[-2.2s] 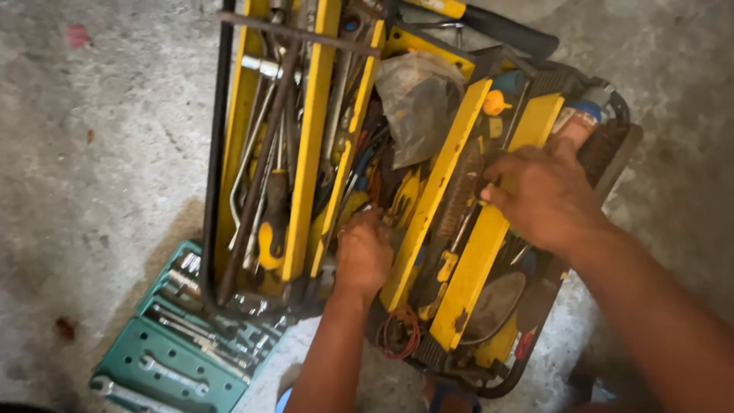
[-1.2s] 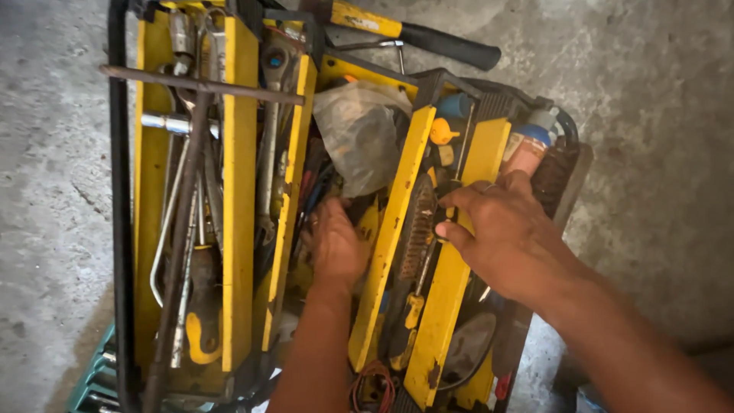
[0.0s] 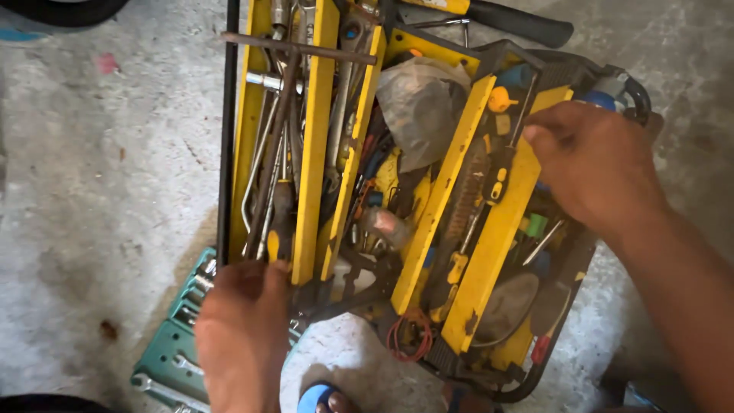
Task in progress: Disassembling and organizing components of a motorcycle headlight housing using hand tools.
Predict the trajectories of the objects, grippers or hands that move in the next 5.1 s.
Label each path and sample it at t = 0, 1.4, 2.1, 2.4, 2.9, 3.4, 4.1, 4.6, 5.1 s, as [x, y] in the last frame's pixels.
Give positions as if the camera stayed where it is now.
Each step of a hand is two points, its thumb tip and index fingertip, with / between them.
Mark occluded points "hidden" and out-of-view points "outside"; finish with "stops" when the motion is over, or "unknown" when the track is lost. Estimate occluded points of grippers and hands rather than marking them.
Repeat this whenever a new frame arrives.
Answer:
small plastic-wrapped part with red label: [388, 226] [388, 226] [388, 226] [388, 226] [396, 237] [406, 179] [265, 108] stops
rusty T-handle socket wrench: [275, 132] [275, 132] [275, 132] [275, 132] [275, 132] [275, 132] [260, 154] [236, 125] [266, 112]
screwdriver with yellow and black handle: [279, 229] [435, 297] stops
left hand: [278, 265]/[261, 272] [430, 334]/[410, 321] [394, 287]/[388, 275] [379, 261]/[375, 231] [376, 253]/[373, 236] [399, 188]/[382, 188] [257, 186]/[245, 161] [255, 203]/[234, 170] [258, 168]/[252, 137]
right hand: [531, 132]/[536, 121] [518, 185]/[508, 170] [509, 203]/[496, 191] [506, 194]/[496, 181] [505, 188]/[500, 174] stops

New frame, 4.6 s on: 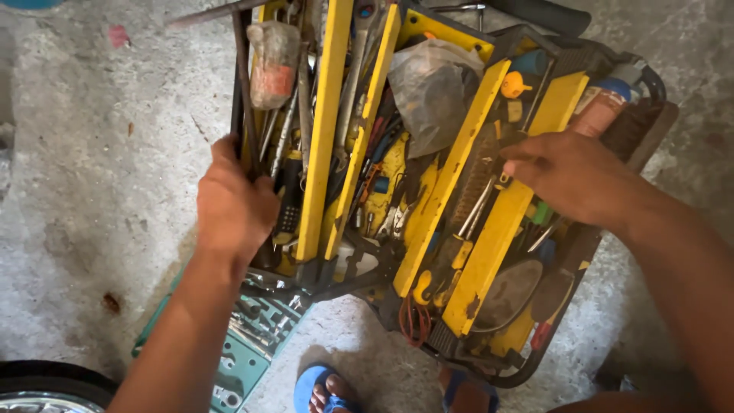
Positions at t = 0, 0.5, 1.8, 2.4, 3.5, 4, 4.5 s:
rusty T-handle socket wrench: [245, 98] [275, 83] [299, 108] stops
long screwdriver with dotted black grip: [288, 209] [288, 209] [296, 214] [287, 233] [472, 253] [466, 270] [463, 272]
left hand: [262, 177]/[242, 144] [266, 141]/[261, 110] [286, 268]/[302, 240] [303, 273]/[274, 240] [468, 283]/[446, 244] [441, 319]/[440, 277] [446, 312]/[432, 266]
right hand: [512, 169]/[510, 154] [511, 168]/[510, 156] [336, 235]/[334, 216] [309, 245]/[305, 259] [563, 152]/[554, 136] [519, 175]/[520, 143] [498, 199]/[507, 160]

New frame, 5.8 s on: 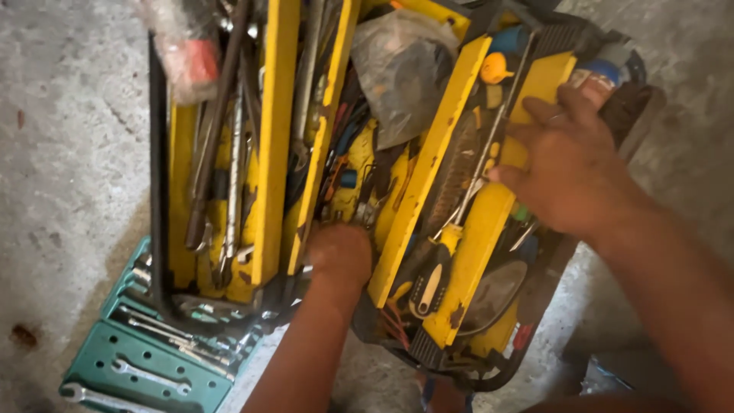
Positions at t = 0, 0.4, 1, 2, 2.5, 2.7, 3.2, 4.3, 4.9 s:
dark metal Y-shaped holder tool: hidden hidden hidden hidden [357, 237] [357, 233] [383, 203] [443, 114] [446, 118]
tool with worn red and black handle: hidden hidden hidden hidden [337, 137] [337, 137] [337, 137] [337, 137] [363, 180]
left hand: [357, 245]/[351, 246] [351, 240]/[344, 235] [352, 273]/[348, 257] [383, 205]/[382, 195] [357, 255]/[327, 266] [352, 252]/[318, 277] [378, 234]/[369, 231] [355, 163]/[312, 126] [363, 196]/[355, 167]
right hand: [493, 177]/[508, 127] [490, 179]/[502, 133] [487, 182]/[502, 144] [487, 185]/[502, 140] [493, 145]/[507, 151] [405, 205]/[403, 193] [369, 225]/[370, 212] [467, 103]/[476, 89] [473, 101]/[475, 83]

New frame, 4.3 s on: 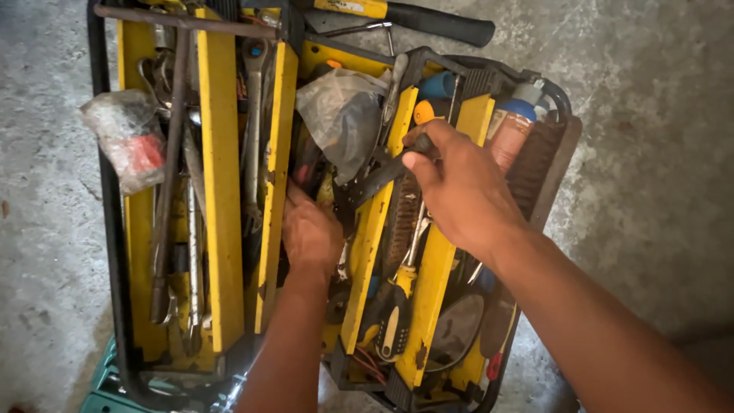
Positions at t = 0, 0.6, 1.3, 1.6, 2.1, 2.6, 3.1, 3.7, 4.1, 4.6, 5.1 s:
dark metal Y-shaped holder tool: [373, 181] [381, 178] [399, 163] [384, 173] [376, 175] [384, 167] [383, 168] [382, 173] [368, 190] [337, 277] [337, 277]
tool with worn red and black handle: [304, 166] [324, 230] [370, 180] [351, 163] stops
black tool with red end cap: hidden hidden hidden hidden hidden [337, 259] [335, 302] stops
left hand: [324, 205]/[278, 174] [322, 249]/[311, 221] [363, 238]/[345, 199] [322, 236]/[314, 216] [316, 203]/[303, 176] [333, 251]/[332, 238] [351, 169]/[299, 146] [346, 156]/[300, 139] [330, 182]/[332, 168] [221, 253]/[213, 229] [197, 238]/[161, 219]
right hand: [409, 157]/[419, 139] [412, 157]/[414, 136] [416, 158]/[416, 136] [415, 155]/[417, 134] [410, 152]/[412, 134] [419, 148]/[419, 129] [414, 146]/[413, 127] [412, 146]/[414, 129] [397, 154]/[394, 149] [393, 176]/[393, 184] [449, 209]/[445, 165]

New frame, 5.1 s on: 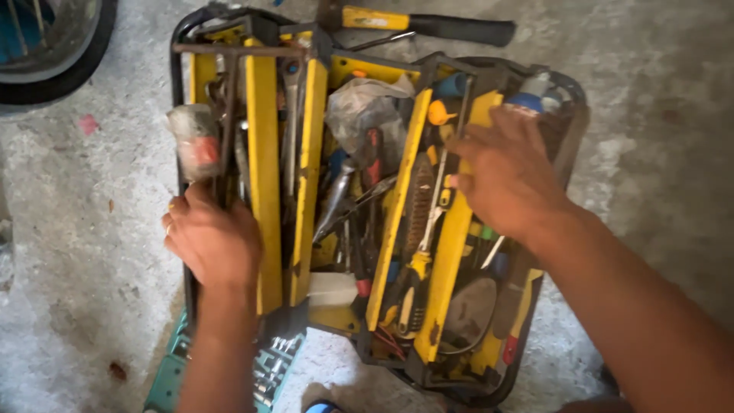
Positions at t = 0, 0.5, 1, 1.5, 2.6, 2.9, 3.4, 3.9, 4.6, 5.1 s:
clear plastic bag of dark parts: [367, 117] [363, 92] [358, 102] [360, 107] [371, 142] [355, 164] [267, 197] [204, 214] stops
dark metal Y-shaped holder tool: [350, 204] [350, 204] [350, 204] [350, 204] [350, 204] [350, 204] [350, 204] [350, 204] [317, 231] [298, 229]
left hand: [239, 204]/[213, 188] [372, 132]/[363, 123] [378, 164]/[375, 156] [345, 174]/[334, 160] [376, 172]/[334, 141] [340, 177]/[331, 183] [185, 215]/[204, 213] [160, 225]/[119, 216] [331, 247]/[331, 221] [302, 239]/[287, 208]
right hand: [450, 179]/[448, 140] [452, 185]/[448, 131] [458, 187]/[452, 132] [458, 189]/[452, 128] [451, 193]/[447, 135] [455, 195]/[445, 134] [454, 193]/[447, 133] [463, 189]/[450, 135] [461, 199]/[448, 145] [404, 193]/[398, 171]

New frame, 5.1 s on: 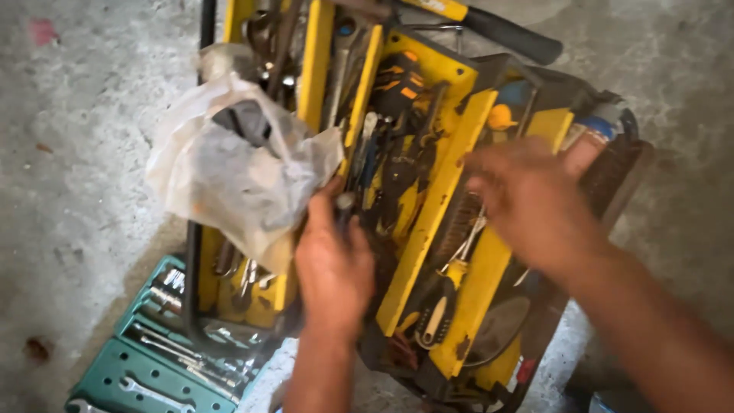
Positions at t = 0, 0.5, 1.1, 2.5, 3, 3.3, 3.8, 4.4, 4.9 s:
long screwdriver with dotted black grip: [437, 310] [437, 310] [437, 310] [398, 301] [432, 294] [438, 307] stops
dark metal Y-shaped holder tool: [345, 209] [350, 232] stops
long flat metal file: hidden hidden hidden [451, 228] [431, 207] [419, 195] [398, 173] [403, 232] [403, 232]
long wooden wire brush: [614, 189] [614, 189] [614, 189] [614, 189] [614, 189] [614, 189] [614, 189] [585, 235] [690, 357]
left hand: [350, 220]/[334, 184] [395, 265]/[374, 241] [411, 288]/[390, 264] [407, 314]/[386, 292] [435, 319]/[413, 289] [421, 293]/[388, 243] [378, 262]/[368, 243] [488, 365]/[486, 340] outside/[599, 383]
right hand: [474, 186]/[467, 162] [546, 169]/[564, 173] [531, 165]/[545, 174] [461, 190]/[477, 170] unknown

